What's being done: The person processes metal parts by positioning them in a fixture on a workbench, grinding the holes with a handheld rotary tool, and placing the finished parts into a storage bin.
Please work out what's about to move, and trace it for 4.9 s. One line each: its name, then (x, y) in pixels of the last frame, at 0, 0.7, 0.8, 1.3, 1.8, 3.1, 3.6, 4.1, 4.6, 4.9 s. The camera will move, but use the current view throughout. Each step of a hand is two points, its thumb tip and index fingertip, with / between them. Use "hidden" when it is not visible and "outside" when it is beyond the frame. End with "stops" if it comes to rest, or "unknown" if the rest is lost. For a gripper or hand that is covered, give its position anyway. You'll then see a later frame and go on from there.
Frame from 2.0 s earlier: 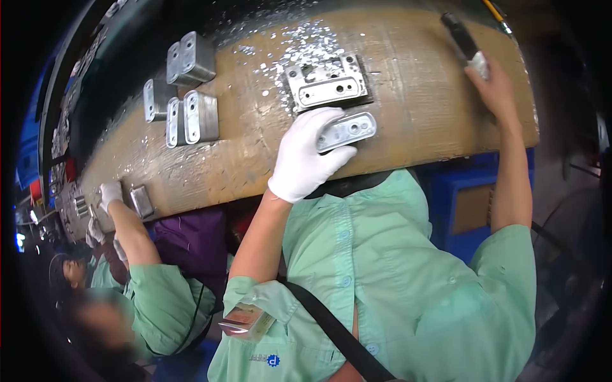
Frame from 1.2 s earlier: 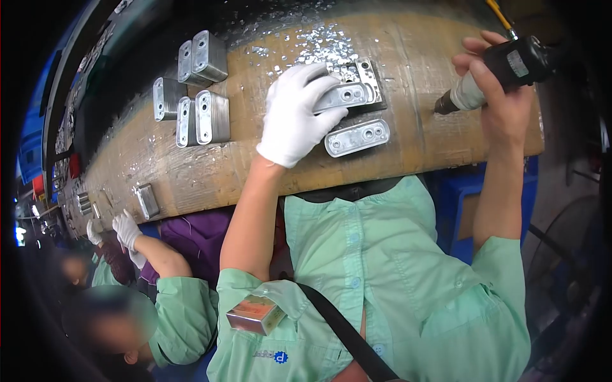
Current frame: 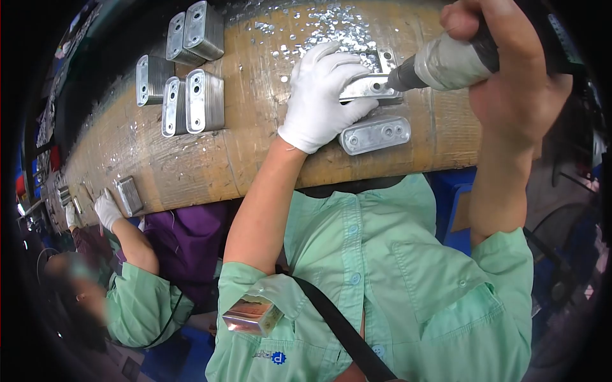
black rotary tool with taped grip: (473, 57) (458, 55) (458, 49) (397, 42) (395, 40) (551, 119) (512, 79) (473, 61) (456, 52) (452, 43)
oblong metal plate with holes: (363, 88) (364, 87) (363, 86) (367, 89) (365, 87) (272, 111) stops
oblong metal plate with holes: (375, 135) (375, 135) (375, 135) (375, 135) (375, 135) (375, 118) (362, 86) stops
left hand: (369, 102)/(365, 74) (367, 102)/(366, 71) (366, 103)/(367, 70) (352, 105)/(343, 72) (353, 105)/(347, 72) (383, 141)/(384, 104) (371, 103)/(370, 71) (370, 100)/(367, 73) (367, 97)/(365, 76) (363, 99)/(365, 69)

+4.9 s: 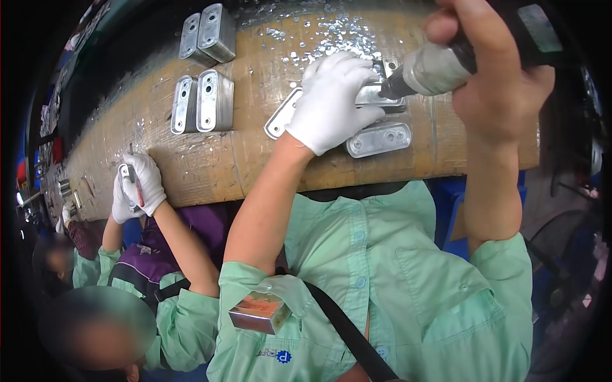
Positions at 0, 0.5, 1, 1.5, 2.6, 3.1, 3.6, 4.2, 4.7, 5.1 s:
black rotary tool with taped grip: (461, 57) (405, 50) (390, 39) (508, 123) (522, 138) (520, 123) (491, 85) (500, 90) (503, 96) (462, 100)
oblong metal plate with holes: (369, 95) (368, 97) (366, 96) (300, 103) (284, 115) stops
oblong metal plate with holes: (379, 139) (379, 139) (379, 139) (379, 139) (380, 137) (367, 94) (372, 95) (377, 96) (385, 99) (385, 102)
left hand: (371, 108)/(374, 78) (349, 107)/(348, 77) (352, 110)/(347, 81) (302, 119)/(282, 97) (381, 154)/(398, 121) (374, 110)/(380, 98) (376, 110)/(374, 104) (377, 112)/(370, 104) (378, 115)/(386, 77) (366, 116)/(360, 61)
right hand: outside outside outside (518, 89)/(521, 83) (536, 118)/(540, 108) (534, 100)/(536, 86) (540, 46)/(543, 24) (526, 32)/(535, 19) (534, 34)/(539, 18) (505, 9)/outside

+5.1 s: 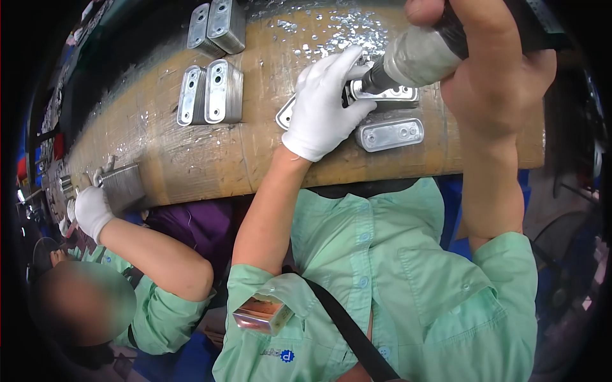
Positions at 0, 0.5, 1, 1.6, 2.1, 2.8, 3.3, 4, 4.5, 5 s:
black rotary tool with taped grip: (442, 48) (418, 41) (530, 106) (533, 128) (538, 133) (530, 102) (490, 59) (472, 54) (450, 40) (404, 35)
oblong metal plate with holes: (384, 92) (384, 93) (374, 88) (296, 102) (287, 107) stops
oblong metal plate with holes: (391, 134) (391, 134) (391, 134) (391, 134) (399, 131) (383, 87) (386, 87) (384, 87) (380, 87) (378, 89)
left hand: (366, 104)/(360, 49) (367, 104)/(358, 51) (374, 99)/(381, 50) (308, 116)/(283, 82) (394, 150)/(413, 109) (380, 102)/(394, 63) (380, 104)/(390, 59) (377, 103)/(388, 55) (360, 100)/(360, 48) (361, 102)/(356, 54)
right hand: outside outside (575, 91)/(568, 69) (534, 101)/(543, 95) (535, 111)/(545, 101) (563, 88)/(558, 65) unknown

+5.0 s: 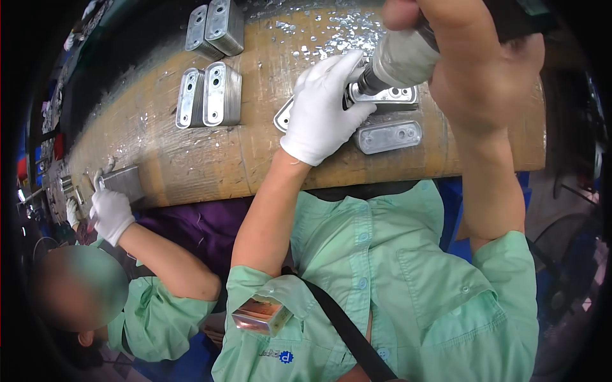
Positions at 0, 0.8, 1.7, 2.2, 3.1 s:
black rotary tool with taped grip: (421, 48) (525, 126) (530, 127) (517, 81) (508, 73)
oblong metal plate with holes: (383, 95) (296, 107) stops
oblong metal plate with holes: (389, 137) (389, 137) (383, 102) (379, 90) (384, 91)
left hand: (365, 108)/(360, 57) (298, 121)/(263, 87) (383, 119)/(398, 79) (383, 103)/(388, 63) (384, 105)/(393, 61)
right hand: outside (540, 99)/(543, 93) (537, 105)/(546, 94) unknown

